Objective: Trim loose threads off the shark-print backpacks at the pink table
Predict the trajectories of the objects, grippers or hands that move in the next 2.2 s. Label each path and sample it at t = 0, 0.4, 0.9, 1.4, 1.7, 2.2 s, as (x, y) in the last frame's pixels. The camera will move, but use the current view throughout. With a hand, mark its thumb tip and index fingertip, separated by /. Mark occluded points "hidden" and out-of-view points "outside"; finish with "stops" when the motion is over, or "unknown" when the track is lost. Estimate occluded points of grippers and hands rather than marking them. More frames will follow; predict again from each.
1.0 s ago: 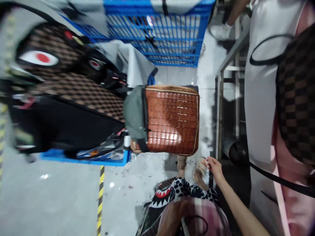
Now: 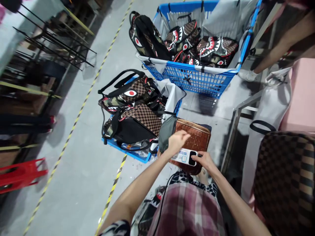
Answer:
white smartphone: (185, 157) (179, 135) (171, 130) hidden hidden hidden
left hand: (188, 137)/(185, 137) (168, 135)/(167, 136) (166, 135)/(164, 139) unknown
right hand: (192, 157)/(193, 158) (185, 137)/(186, 138) (172, 124)/(177, 120) outside outside unknown

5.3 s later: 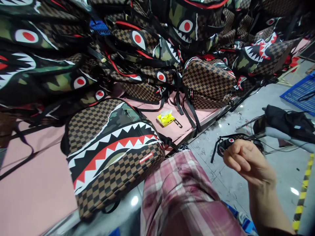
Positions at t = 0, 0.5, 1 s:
right hand: (240, 149)/(233, 153) (243, 153)/(236, 155) (232, 164)/(218, 155)

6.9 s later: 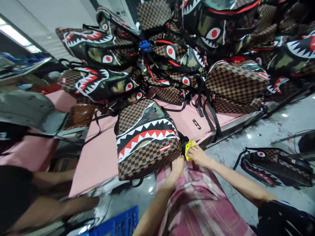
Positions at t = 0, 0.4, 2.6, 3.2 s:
left hand: (181, 157)/(183, 157) (179, 159)/(183, 156) (178, 187)/(180, 185) (177, 188)/(179, 183)
right hand: (190, 154)/(187, 154) (183, 148)/(183, 151) (212, 164)/(210, 163) (212, 165)/(210, 165)

